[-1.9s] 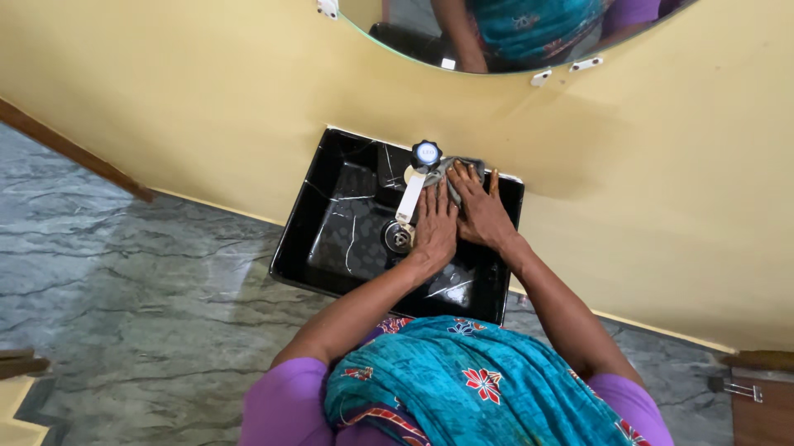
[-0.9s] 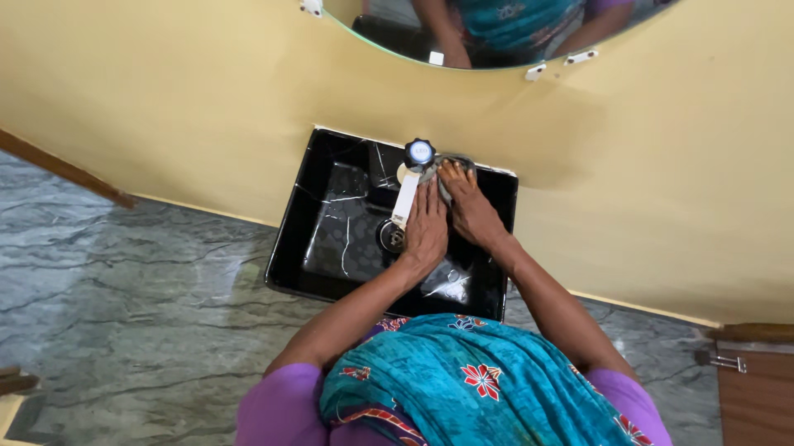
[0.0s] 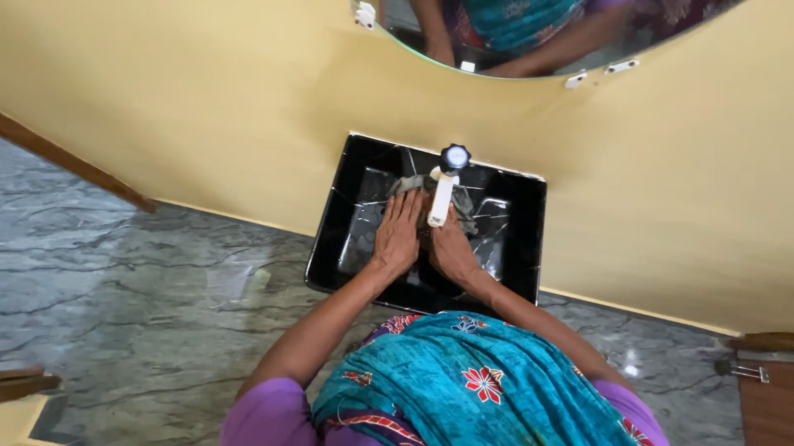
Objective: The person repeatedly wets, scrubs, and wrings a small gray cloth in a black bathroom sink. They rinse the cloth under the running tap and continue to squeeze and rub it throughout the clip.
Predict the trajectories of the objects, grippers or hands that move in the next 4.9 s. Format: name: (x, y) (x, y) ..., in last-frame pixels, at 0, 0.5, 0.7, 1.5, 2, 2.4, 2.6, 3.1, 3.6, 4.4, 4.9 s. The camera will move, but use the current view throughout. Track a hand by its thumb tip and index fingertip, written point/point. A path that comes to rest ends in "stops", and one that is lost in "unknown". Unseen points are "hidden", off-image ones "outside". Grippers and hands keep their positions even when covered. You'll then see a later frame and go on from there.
small gray cloth: (424, 195) (404, 158) (409, 156) (403, 167) (401, 183) (396, 167) (393, 175) (383, 170) (386, 252) (408, 246) (420, 246)
left hand: (413, 235)/(419, 192) (387, 191)/(408, 159) (383, 190)/(407, 155) (386, 200)/(391, 150) (404, 229)/(389, 181) (390, 188)/(392, 160) (383, 200)/(389, 166) (371, 187)/(375, 149) (360, 233)/(357, 229) (402, 261)/(408, 234) (425, 270)/(431, 240)
right hand: (432, 240)/(429, 202) (398, 215)/(410, 174) (395, 203)/(409, 163) (395, 197)/(395, 159) (412, 222)/(391, 189) (404, 210)/(394, 173) (406, 222)/(390, 187) (405, 210)/(405, 167) (405, 271)/(412, 260) (408, 278)/(409, 245) (430, 277)/(434, 248)

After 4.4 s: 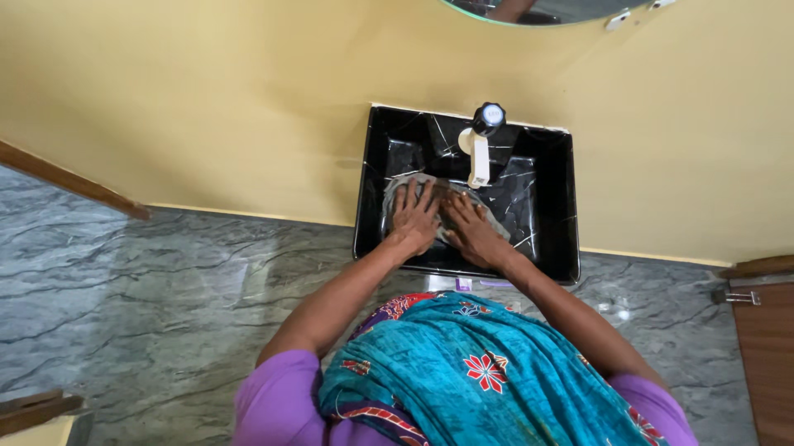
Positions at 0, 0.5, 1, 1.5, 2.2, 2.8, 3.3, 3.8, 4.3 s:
small gray cloth: (443, 204) (454, 203) (465, 205) (415, 203) (486, 233) (496, 191) (452, 214) (402, 164) (396, 149)
left hand: (437, 220)/(438, 194) (463, 225)/(463, 196) (467, 230)/(472, 205) (428, 231)/(413, 204) (510, 266)/(498, 247) (513, 221)/(509, 194) (454, 233)/(456, 227) (403, 183)/(404, 165) (393, 177)/(399, 148)
right hand: (449, 235)/(445, 203) (469, 231)/(468, 203) (478, 235)/(476, 205) (423, 239)/(416, 206) (505, 269)/(498, 238) (505, 215)/(514, 182) (466, 244)/(460, 220) (396, 215)/(401, 183) (393, 197)/(389, 169)

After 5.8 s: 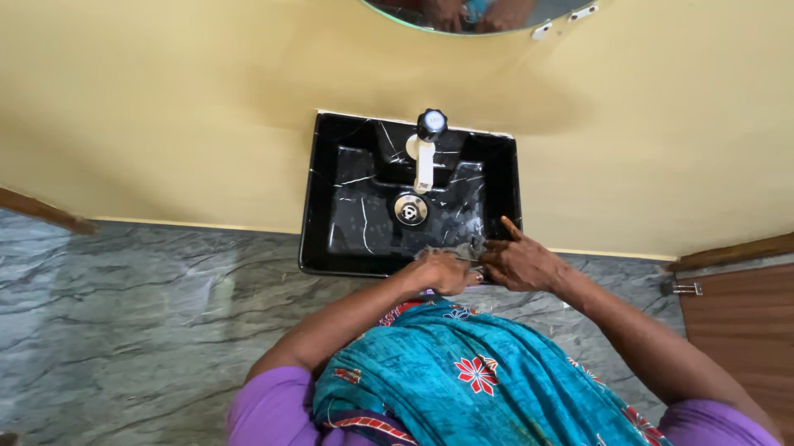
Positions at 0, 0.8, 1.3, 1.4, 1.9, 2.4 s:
small gray cloth: (466, 254) (498, 169) (497, 193) (499, 182) (487, 207) (466, 188)
left hand: (480, 278)/(465, 269) (518, 198)/(503, 176) (479, 207)/(483, 197) (482, 197)/(485, 186) (486, 224)/(483, 221) (495, 225)/(480, 208)
right hand: (490, 270)/(483, 260) (521, 175)/(499, 160) (526, 189)/(504, 182) (520, 179)/(506, 166) (494, 199)/(487, 191) (478, 190)/(471, 159)

